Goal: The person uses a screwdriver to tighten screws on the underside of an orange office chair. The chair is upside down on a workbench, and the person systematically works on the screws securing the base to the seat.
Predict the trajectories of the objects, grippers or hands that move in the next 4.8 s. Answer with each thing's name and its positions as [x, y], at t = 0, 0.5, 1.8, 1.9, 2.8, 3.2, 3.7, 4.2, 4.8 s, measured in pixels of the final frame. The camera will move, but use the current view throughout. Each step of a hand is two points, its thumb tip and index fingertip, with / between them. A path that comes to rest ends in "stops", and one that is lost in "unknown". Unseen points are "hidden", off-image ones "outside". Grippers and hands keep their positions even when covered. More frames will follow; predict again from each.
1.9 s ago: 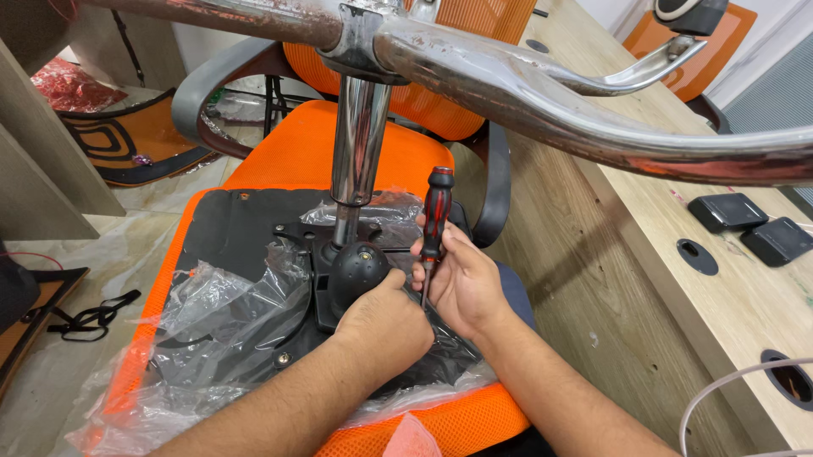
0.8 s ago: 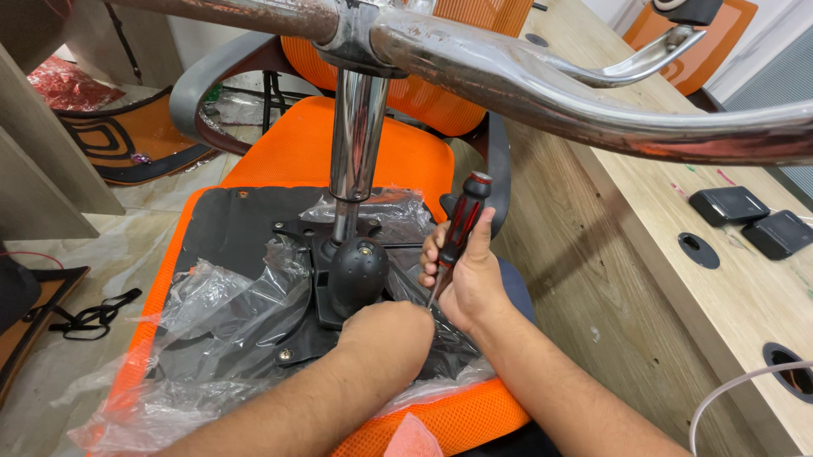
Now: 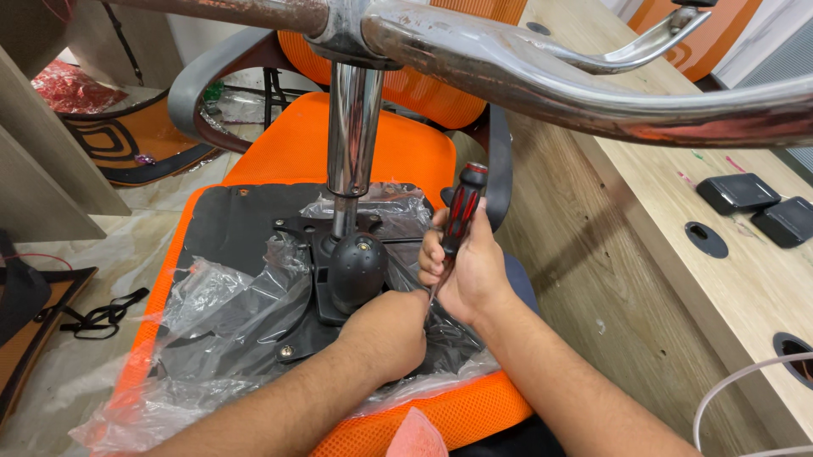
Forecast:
red and black screwdriver: [457, 223] [450, 240] [477, 224] [474, 225] [468, 238] [468, 316] [459, 313] [466, 284] [443, 275]
left hand: [414, 331]/[416, 318] [410, 331]/[413, 320] [407, 329]/[418, 324] [411, 330]/[422, 321] [410, 328]/[412, 293] [412, 331]/[407, 289] [411, 331]/[410, 262] [407, 330]/[411, 264] [406, 331]/[415, 308]
right hand: [485, 192]/[436, 219] [477, 209]/[443, 232] [475, 228]/[489, 197] [470, 231]/[484, 198] [466, 250]/[467, 218] [467, 326]/[469, 301] [458, 323]/[459, 298] [462, 299]/[470, 273] [444, 286]/[452, 270]

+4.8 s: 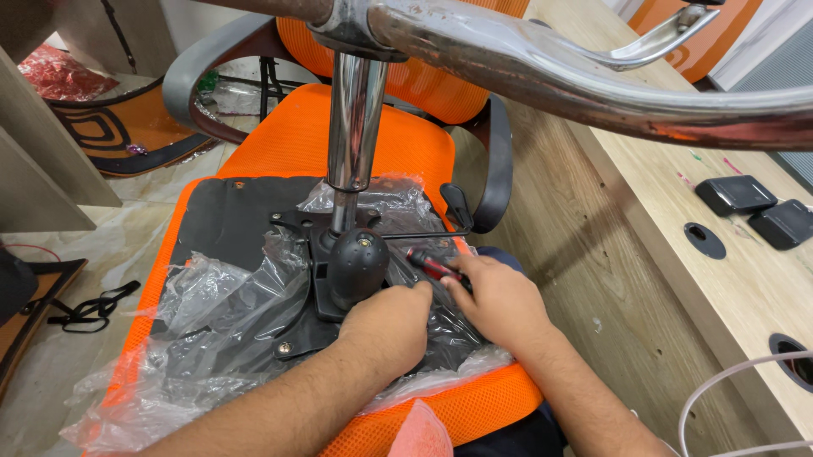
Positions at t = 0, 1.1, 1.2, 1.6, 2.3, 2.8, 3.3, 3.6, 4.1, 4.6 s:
red and black screwdriver: [445, 273] [443, 284] [441, 283] [445, 270] [461, 246] [435, 284] [422, 262] [421, 264] [402, 271] [399, 273]
left hand: [407, 329]/[416, 306] [408, 327]/[417, 304] [407, 328]/[416, 305] [406, 330]/[417, 307] [405, 332]/[416, 309] [407, 329]/[418, 305] [406, 333]/[415, 312] [402, 343]/[414, 320] [302, 312]/[266, 311] [317, 322]/[286, 326]
right hand: [446, 283]/[454, 267] [442, 303]/[448, 277] [443, 301]/[450, 280] [440, 286]/[451, 260] [458, 263]/[468, 251] [442, 297]/[453, 289] [411, 281]/[403, 282] [413, 287]/[396, 289] [396, 291]/[407, 293] [392, 296]/[410, 300]

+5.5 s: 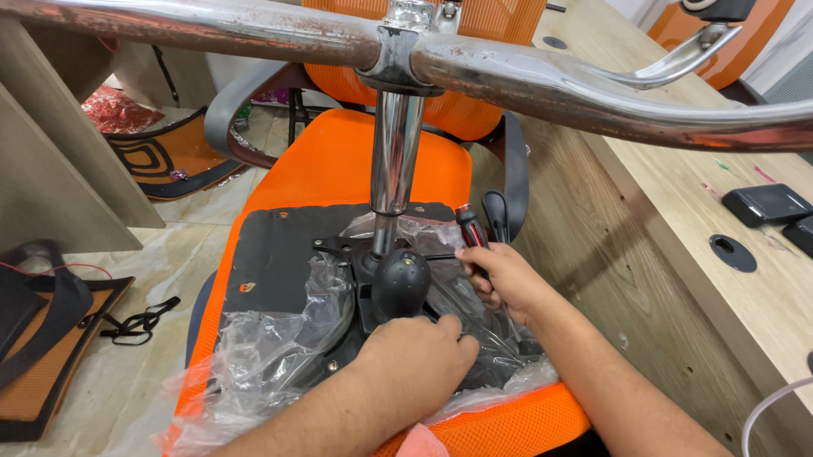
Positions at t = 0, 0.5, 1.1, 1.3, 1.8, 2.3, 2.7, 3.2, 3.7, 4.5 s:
red and black screwdriver: [478, 244] [500, 239] [491, 240] [499, 237] [499, 236] [498, 236] [495, 236] stops
left hand: [444, 374]/[450, 356] [431, 352]/[441, 336] [437, 348]/[444, 332] [437, 348]/[443, 332] [428, 358]/[436, 340] [436, 354]/[444, 335] [438, 347]/[445, 328] [434, 351]/[442, 326] [436, 346]/[440, 326] [432, 365]/[446, 333]
right hand: [463, 254]/[474, 270] [498, 228]/[490, 242] [497, 223]/[479, 243] [505, 222]/[485, 242] [503, 222]/[484, 242] [502, 224]/[484, 244] [498, 225]/[482, 246] [492, 226]/[478, 245] [495, 226]/[479, 245] [487, 226]/[475, 245]

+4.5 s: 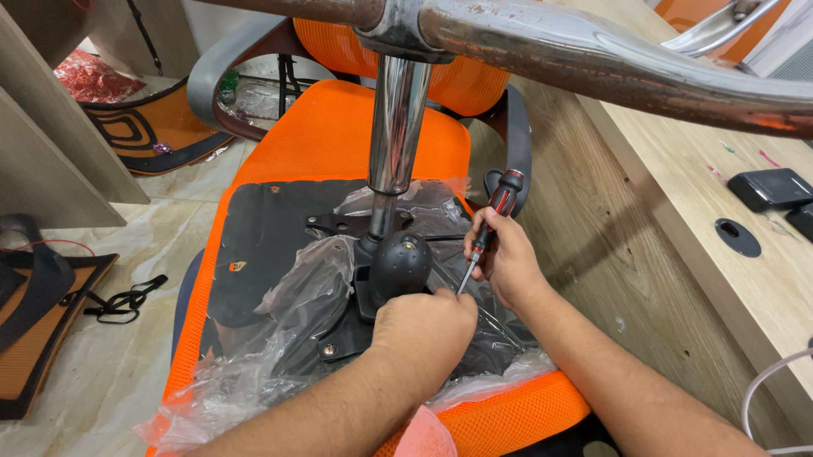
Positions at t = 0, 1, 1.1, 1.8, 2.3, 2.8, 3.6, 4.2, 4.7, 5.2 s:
red and black screwdriver: [494, 217] [498, 217] [497, 217] [500, 217] [528, 217] [532, 216] [534, 215] [561, 212] [501, 225] [520, 229]
left hand: [432, 352]/[446, 319] [442, 342]/[454, 316] [441, 343]/[453, 317] [443, 349]/[461, 329] [444, 350]/[466, 328] [455, 331]/[463, 323] [451, 333]/[463, 328] [451, 325]/[459, 290] [454, 323]/[461, 287] [450, 330]/[461, 287]
right hand: [492, 208]/[477, 227] [497, 207]/[481, 225] [497, 207]/[480, 226] [503, 208]/[485, 227] [535, 201]/[515, 217] [541, 199]/[519, 215] [543, 200]/[521, 215] [568, 205]/[551, 203] [486, 238]/[486, 235] [507, 237]/[502, 226]

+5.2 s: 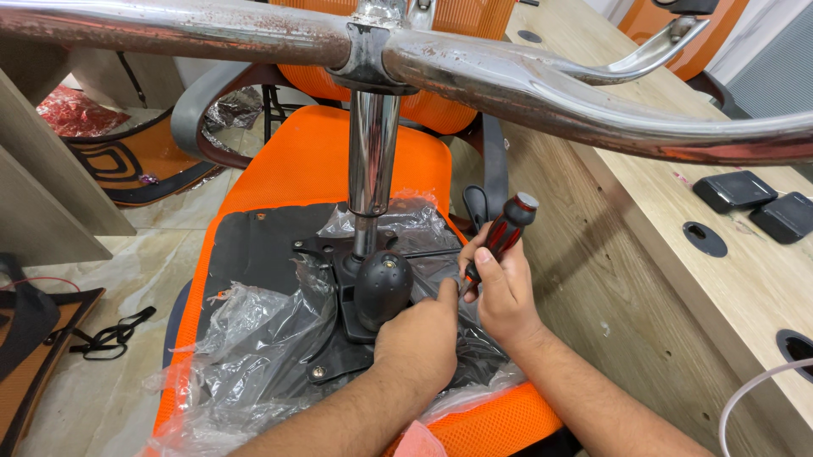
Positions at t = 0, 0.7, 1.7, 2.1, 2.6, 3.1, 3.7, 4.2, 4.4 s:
red and black screwdriver: [495, 242] [504, 239] [490, 236] [488, 239] [444, 248] [475, 227] [498, 225] [480, 230] [488, 225]
left hand: [436, 344]/[444, 301] [436, 342]/[446, 306] [438, 342]/[449, 301] [435, 339]/[445, 298] [436, 344]/[439, 299] [438, 345]/[445, 324] [437, 342]/[447, 318] [435, 342]/[441, 308] [433, 342]/[440, 304]
right hand: [484, 251]/[479, 241] [490, 243]/[488, 236] [464, 245]/[480, 233] [478, 272]/[472, 230] [440, 269]/[465, 250] [473, 250]/[458, 232] [493, 243]/[492, 215] [466, 252]/[481, 221] [476, 244]/[486, 218]

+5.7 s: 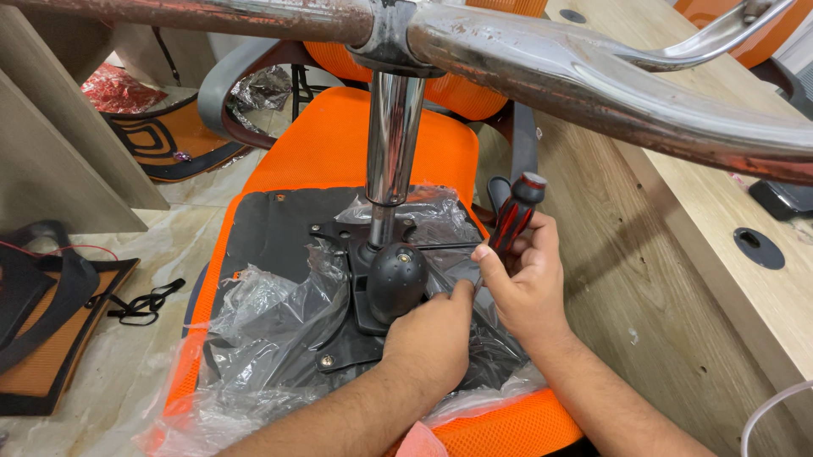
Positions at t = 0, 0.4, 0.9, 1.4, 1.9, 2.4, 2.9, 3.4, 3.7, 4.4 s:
red and black screwdriver: [507, 230] [503, 237] [503, 232] [500, 230] [500, 228] [493, 227] [486, 233] [508, 216] stops
left hand: [449, 342]/[461, 301] [449, 341]/[457, 304] [457, 344]/[456, 303] [454, 342]/[457, 304] [449, 338]/[455, 302] [449, 344]/[457, 300] [454, 345]/[459, 316] [451, 343]/[463, 321] stops
right hand: [482, 251]/[507, 220] [466, 260]/[499, 226] [486, 266]/[479, 235] [483, 259]/[477, 249] [466, 256]/[477, 228] [488, 262]/[474, 239] [473, 259]/[488, 247] [496, 236]/[495, 234] [502, 237]/[494, 227] [505, 233]/[497, 223]

